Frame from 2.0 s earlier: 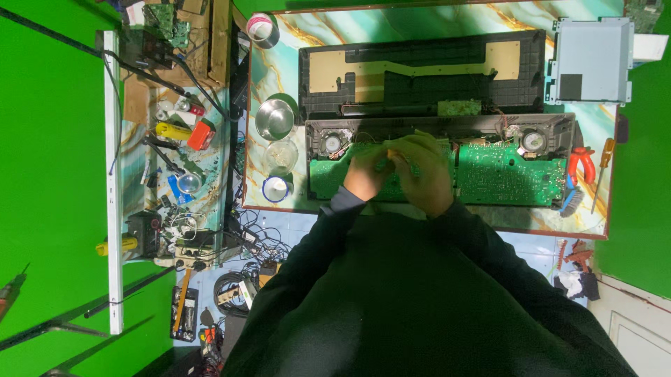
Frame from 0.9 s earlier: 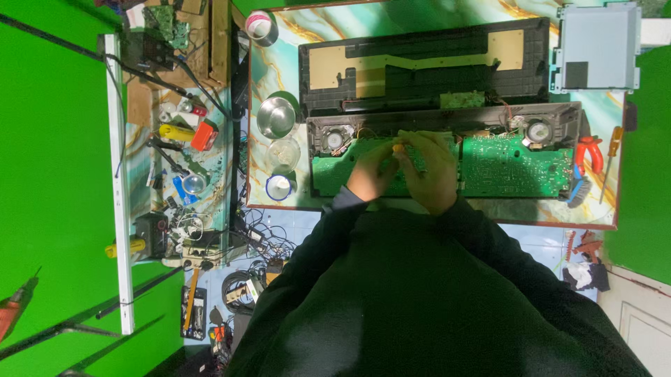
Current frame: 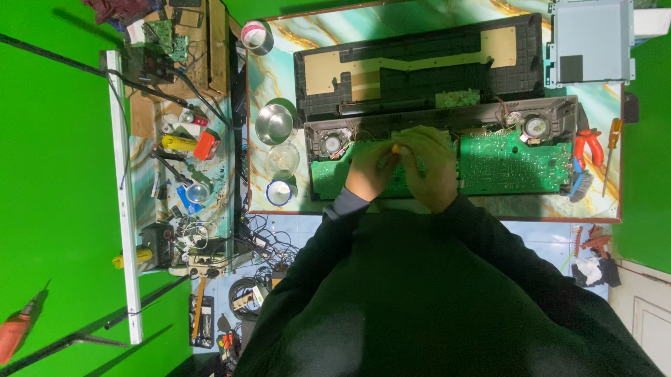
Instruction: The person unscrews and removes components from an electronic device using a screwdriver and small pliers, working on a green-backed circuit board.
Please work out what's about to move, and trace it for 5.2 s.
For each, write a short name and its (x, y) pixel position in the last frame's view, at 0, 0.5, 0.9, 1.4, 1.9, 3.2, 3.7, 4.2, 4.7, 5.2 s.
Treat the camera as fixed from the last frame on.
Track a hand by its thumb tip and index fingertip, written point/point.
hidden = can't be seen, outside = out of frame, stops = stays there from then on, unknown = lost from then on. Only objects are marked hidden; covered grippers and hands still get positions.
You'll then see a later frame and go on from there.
orange and black screwdriver: (395, 149) (398, 150) (393, 149) (394, 150) (380, 147) (383, 117) (392, 125) (399, 133) (354, 147) (306, 166)
left hand: (399, 155)/(395, 141) (394, 161)/(395, 141) (396, 160)/(394, 141) (397, 162)/(397, 140) (395, 151)/(388, 164) (381, 151)/(385, 158) (383, 159)/(382, 163) (391, 165)/(391, 161) (350, 185)/(351, 177) (301, 201)/(303, 195)
right hand: (403, 149)/(398, 140) (396, 157)/(396, 139) (396, 153)/(392, 138) (396, 156)/(393, 136) (397, 162)/(405, 151) (398, 163)/(401, 155) (398, 161)/(400, 153) (397, 160)/(400, 153) (358, 179)/(359, 169) (303, 204)/(306, 192)

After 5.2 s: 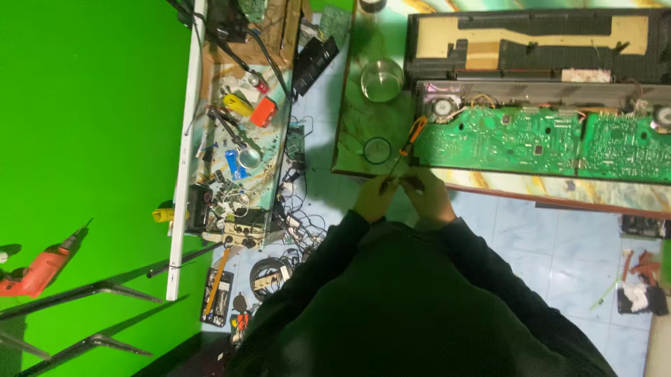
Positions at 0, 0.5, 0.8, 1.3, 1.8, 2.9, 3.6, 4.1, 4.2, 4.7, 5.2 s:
orange and black screwdriver: (407, 148) (389, 141) (375, 131) (389, 129) (397, 132) (441, 154) (537, 196) (544, 221) (537, 219) (537, 213) (567, 198)
left hand: (397, 183)/(395, 179) (379, 172)/(378, 177) (374, 162)/(379, 159) (372, 153)/(378, 157) (375, 155)/(382, 160) (397, 157)/(400, 155) (462, 182)/(470, 175) (476, 187)/(482, 178) (477, 189)/(483, 164) (471, 187)/(478, 168) (470, 169)/(469, 139)
right hand: (403, 184)/(407, 173) (398, 167)/(399, 157) (401, 165)/(398, 153) (388, 158)/(387, 154) (385, 154)/(385, 150) (403, 154)/(405, 156) (476, 186)/(479, 179) (496, 183)/(493, 185) (501, 180)/(495, 182) (508, 171)/(511, 162) (533, 156)/(530, 152)

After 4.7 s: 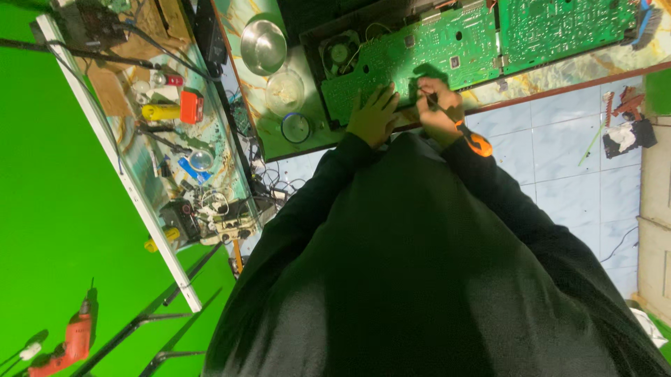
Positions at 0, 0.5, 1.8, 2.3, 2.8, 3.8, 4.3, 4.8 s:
orange and black screwdriver: (463, 131) (491, 102) (518, 76) (516, 71) (512, 75) (464, 103) (466, 82) (470, 85)
left hand: (396, 120)/(396, 95) (391, 98)/(376, 65) (434, 100)/(439, 82) (436, 102)/(438, 88) (433, 99)/(432, 85) (432, 104)/(435, 86) (482, 92)/(476, 58) (500, 68)/(495, 68)
right hand: (421, 93)/(421, 80) (442, 66)/(439, 61) (456, 64)/(458, 59) (453, 67)/(454, 65) (450, 77)/(454, 74) (446, 90)/(444, 74) (450, 87)/(444, 80) (445, 91)/(445, 86)

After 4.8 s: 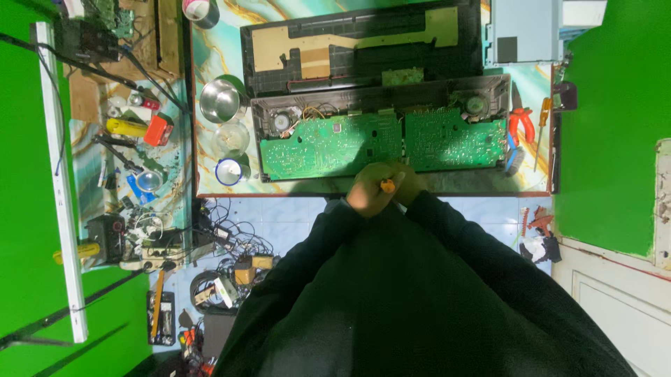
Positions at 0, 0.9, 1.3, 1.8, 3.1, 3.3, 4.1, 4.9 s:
orange and black screwdriver: (388, 184) (373, 175) (371, 177) (380, 178) (374, 187) (376, 184) (384, 175) (381, 182)
left hand: (400, 180)/(398, 178) (385, 180)/(389, 169) (382, 189)/(386, 182) (376, 185)/(382, 168) (370, 194)/(376, 184) (372, 188)/(376, 179) (383, 183)/(380, 165) (372, 188)/(376, 169)
right hand: (376, 182)/(377, 178) (384, 184)/(384, 166) (371, 182)/(371, 170) (376, 183)/(375, 172) (371, 192)/(365, 184) (373, 184)/(364, 173) (381, 178)/(383, 163) (380, 186)/(381, 170)

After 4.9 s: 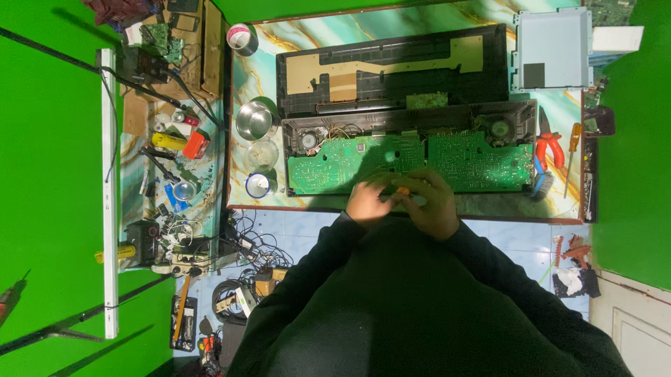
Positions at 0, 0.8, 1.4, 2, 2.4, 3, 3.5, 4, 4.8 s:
orange and black screwdriver: (402, 192) (397, 193) (402, 191) (400, 185) (400, 183) (399, 182) (400, 183) (400, 186) (396, 177)
left hand: (393, 198)/(397, 179) (393, 201)/(399, 184) (400, 198)/(402, 179) (401, 196)/(402, 175) (398, 191)/(400, 173) (401, 192)/(400, 176) (397, 195)/(399, 175) (401, 195)/(398, 173) (399, 185)/(398, 172)
right hand: (400, 195)/(402, 179) (398, 201)/(398, 187) (402, 195)/(398, 183) (401, 192)/(397, 180) (405, 187)/(402, 174) (402, 190)/(401, 179) (403, 192)/(404, 176) (399, 189)/(401, 174) (423, 169)/(417, 157)

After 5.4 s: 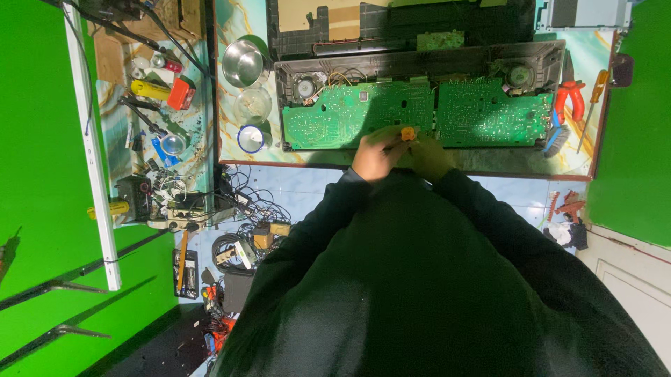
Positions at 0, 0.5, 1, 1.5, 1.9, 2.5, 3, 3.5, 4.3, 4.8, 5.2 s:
orange and black screwdriver: (407, 135) (409, 136) (399, 132) (392, 120) (386, 131) (321, 147) (249, 163) (239, 138) (258, 135) (249, 136) (242, 145)
left hand: (406, 145)/(408, 130) (407, 146)/(408, 133) (403, 139)/(407, 126) (394, 131)/(392, 123) (393, 136)/(392, 138) (326, 151)/(325, 150) (253, 166)/(258, 164) (243, 142)/(249, 146) (259, 140)/(263, 139) (250, 140)/(257, 140) (243, 152)/(248, 144)
right hand: (408, 153)/(411, 149) (407, 155)/(407, 143) (404, 153)/(405, 140) (408, 144)/(410, 137) (404, 139)/(404, 136) (334, 146)/(335, 140) (258, 162)/(259, 157) (253, 139)/(250, 132) (267, 138)/(270, 133) (258, 142)/(259, 133) (259, 165)/(260, 151)

